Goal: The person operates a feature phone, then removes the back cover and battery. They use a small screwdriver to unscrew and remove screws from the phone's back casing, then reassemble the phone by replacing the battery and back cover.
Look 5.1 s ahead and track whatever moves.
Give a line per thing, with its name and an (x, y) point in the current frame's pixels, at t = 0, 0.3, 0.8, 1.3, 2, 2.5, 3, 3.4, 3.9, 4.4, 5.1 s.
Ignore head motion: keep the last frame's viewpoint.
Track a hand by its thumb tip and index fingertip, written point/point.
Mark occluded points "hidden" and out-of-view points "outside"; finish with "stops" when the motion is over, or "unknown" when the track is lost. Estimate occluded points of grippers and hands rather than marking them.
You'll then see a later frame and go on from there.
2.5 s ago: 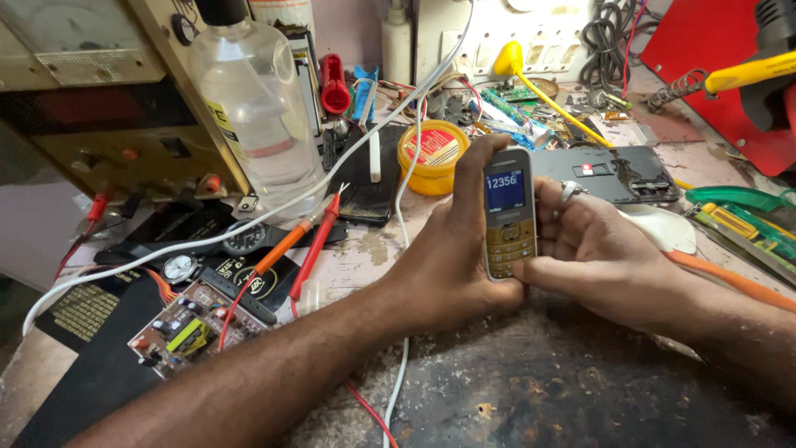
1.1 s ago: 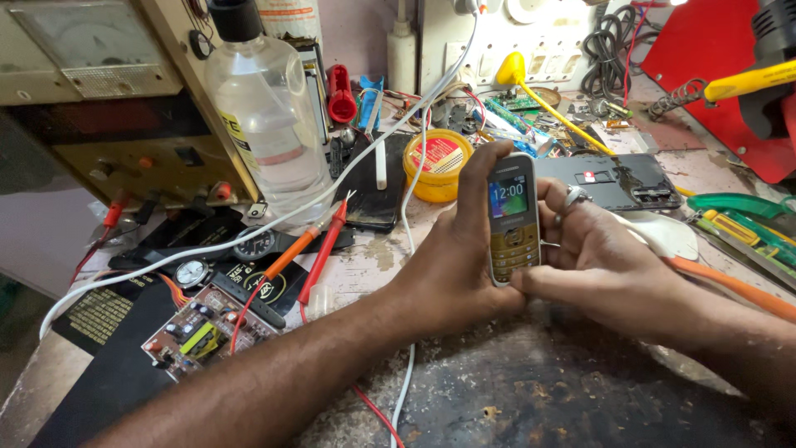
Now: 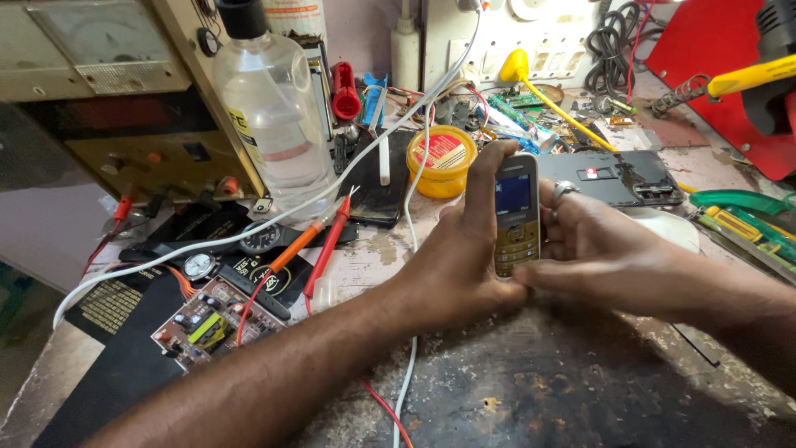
white and gold feature phone with blue circuit board: (516, 217) (511, 210) (510, 206) (504, 208) (497, 206) (503, 208) (507, 209) (510, 210) (518, 212) (525, 213) (525, 212)
left hand: (529, 280)/(513, 141) (524, 275)/(503, 130) (524, 272)/(501, 123) (510, 275)/(490, 131) (496, 278)/(481, 120) (516, 275)/(497, 122) (521, 277)/(505, 130) (524, 273)/(511, 129) (533, 277)/(518, 133) (534, 277)/(521, 136) (540, 274)/(528, 131)
right hand: (521, 280)/(492, 218) (534, 274)/(486, 216) (525, 272)/(483, 203) (518, 276)/(477, 217) (508, 271)/(476, 225) (528, 250)/(480, 211) (529, 271)/(481, 206) (526, 267)/(477, 201) (538, 271)/(487, 205) (566, 183)/(505, 199) (553, 236)/(510, 199)

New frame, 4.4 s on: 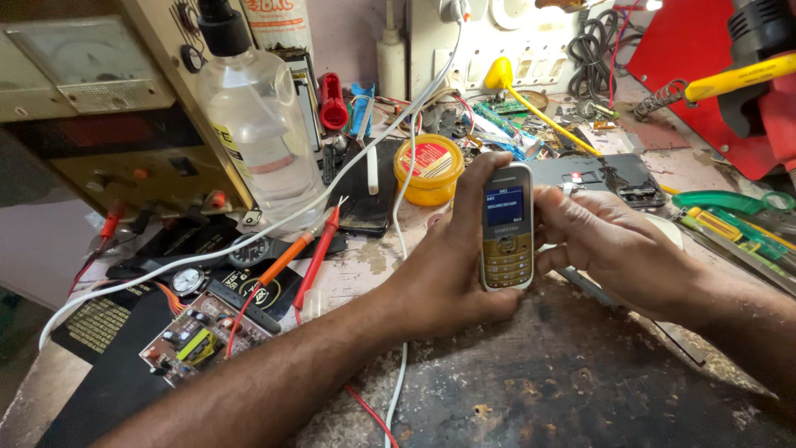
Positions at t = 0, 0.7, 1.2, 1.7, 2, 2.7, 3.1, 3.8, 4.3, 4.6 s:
white and gold feature phone with blue circuit board: (506, 228) (506, 227) (507, 227) (500, 225) (499, 219) (497, 213) (496, 216) (499, 234) (499, 248) (494, 245)
red phone battery: hidden hidden hidden hidden hidden hidden (515, 206) (612, 196) (596, 186) (581, 195)
left hand: (516, 293)/(500, 151) (521, 289)/(505, 146) (516, 288)/(498, 148) (511, 291)/(490, 140) (507, 286)/(481, 127) (514, 288)/(473, 126) (507, 291)/(465, 133) (499, 240)/(488, 150) (499, 247)/(488, 161) (493, 242)/(492, 165)
right hand: (547, 198)/(488, 213) (535, 251)/(493, 212) (529, 242)/(498, 221) (528, 241)/(490, 214) (532, 231)/(497, 208) (527, 221)/(492, 199) (521, 237)/(487, 192) (585, 217)/(599, 196) (586, 208)/(582, 187) (567, 227)/(582, 214)

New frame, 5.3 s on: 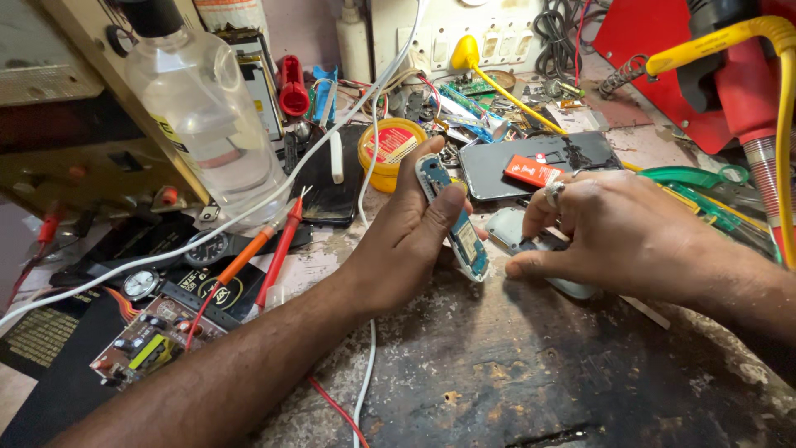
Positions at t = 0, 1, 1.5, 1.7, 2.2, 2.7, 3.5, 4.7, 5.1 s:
white and gold feature phone with blue circuit board: (453, 219) (473, 223) (469, 211) (467, 211) (468, 217) (474, 221) (478, 220) (453, 234) (460, 222)
grey phone back casing: (539, 250) (511, 216) (498, 200) (497, 200) (478, 209) (481, 215) (595, 124) (526, 205) (517, 215)
left hand: (457, 190)/(443, 141) (469, 209)/(460, 154) (468, 216)/(450, 150) (469, 217)/(451, 147) (474, 231)/(460, 149) (480, 234)/(469, 154) (465, 214)/(470, 152) (447, 216)/(448, 159) (450, 206)/(447, 146)
right hand: (510, 273)/(530, 234) (514, 222)/(497, 173) (511, 228)/(501, 164) (514, 226)/(506, 162) (498, 245)/(481, 177) (496, 243)/(481, 179) (627, 93)/(573, 76) (508, 196)/(492, 135) (505, 195)/(487, 138)

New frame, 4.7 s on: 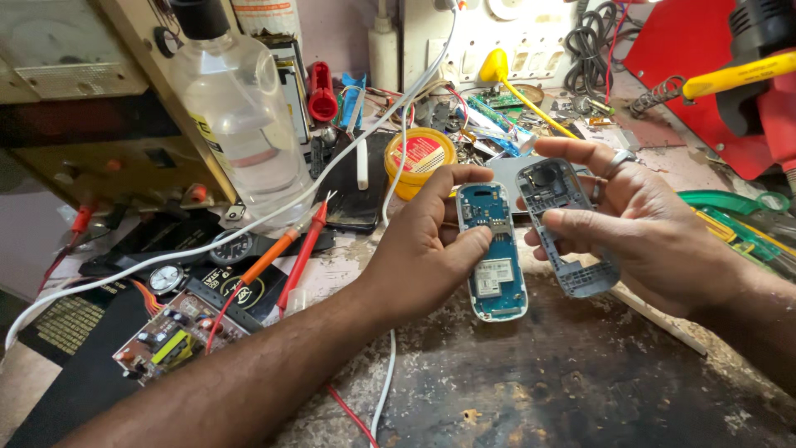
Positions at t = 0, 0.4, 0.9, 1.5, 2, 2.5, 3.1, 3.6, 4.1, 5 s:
white and gold feature phone with blue circuit board: (491, 251) (501, 241) (481, 206) (500, 217) (499, 226) (499, 241) (500, 242) (498, 243) (496, 247) (493, 248)
grey phone back casing: (568, 228) (559, 237) (560, 307) (559, 317) (569, 325) (559, 341) (568, 340) (574, 341) (583, 344) (586, 345)
left hand: (487, 234)/(491, 177) (492, 224)/(492, 164) (467, 196)/(449, 135) (468, 213)/(468, 131) (448, 188)/(467, 147) (451, 193)/(473, 161) (456, 197)/(474, 164) (454, 203)/(471, 165) (447, 215)/(468, 183) (448, 215)/(456, 193)
right hand: (551, 218)/(535, 155) (547, 216)/(530, 157) (524, 280)/(515, 280) (507, 286)/(509, 288) (510, 295)/(527, 304) (510, 316)/(513, 310) (511, 315)/(536, 318) (519, 315)/(551, 321) (518, 322)/(541, 317) (518, 327)/(550, 319)

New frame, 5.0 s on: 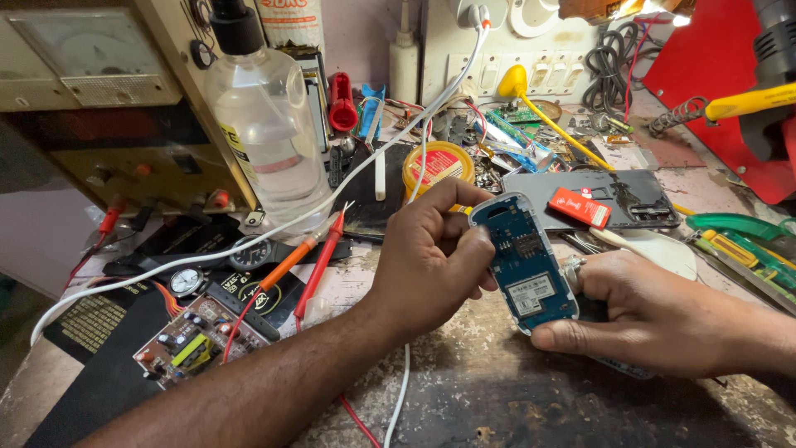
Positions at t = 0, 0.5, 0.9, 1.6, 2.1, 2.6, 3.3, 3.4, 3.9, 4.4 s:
white and gold feature phone with blue circuit board: (524, 264) (526, 254) (525, 260) (517, 260) (511, 240) (536, 262) (540, 255) (541, 252) (524, 217) (524, 240)
grey phone back casing: (616, 363) (606, 349) (611, 359) (611, 357) (617, 187) (567, 229) (543, 252) (543, 249) (526, 224) (525, 245)
left hand: (482, 231)/(489, 210) (483, 228)/(504, 189) (483, 233)/(497, 201) (498, 237)/(503, 211) (488, 218)/(493, 198) (480, 200)/(524, 225) (511, 246)/(520, 226) (510, 247)/(518, 223) (493, 220)/(506, 198) (518, 265)/(524, 228)
right hand: (547, 343)/(577, 336) (546, 327)/(579, 323) (548, 338)/(573, 336) (542, 337)/(584, 339) (615, 208)/(630, 123) (567, 263)/(543, 196) (541, 303)/(528, 231) (544, 298)/(533, 232) (579, 225)/(554, 204) (555, 256)/(543, 216)

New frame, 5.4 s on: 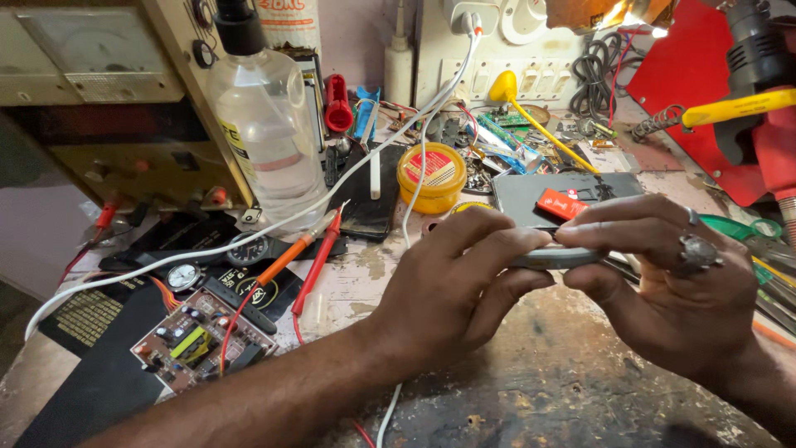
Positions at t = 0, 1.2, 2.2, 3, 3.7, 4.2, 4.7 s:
white and gold feature phone with blue circuit board: (542, 255) (522, 216) (519, 256) (516, 266) (526, 264) (523, 209) (593, 384)
grey phone back casing: (544, 261) (523, 224) (521, 261) (516, 271) (528, 268) (527, 214) (594, 387)
left hand: (533, 283)/(539, 238) (515, 244)/(504, 192) (535, 280)/(531, 238) (534, 287)/(537, 259) (523, 277)/(532, 226) (511, 236)/(499, 200) (578, 388)/(587, 340)
right hand: (560, 276)/(571, 237) (581, 221)/(563, 202) (555, 272)/(553, 238) (552, 284)/(551, 259) (556, 291)/(553, 243) (638, 190)/(616, 157) (606, 200)/(609, 188)

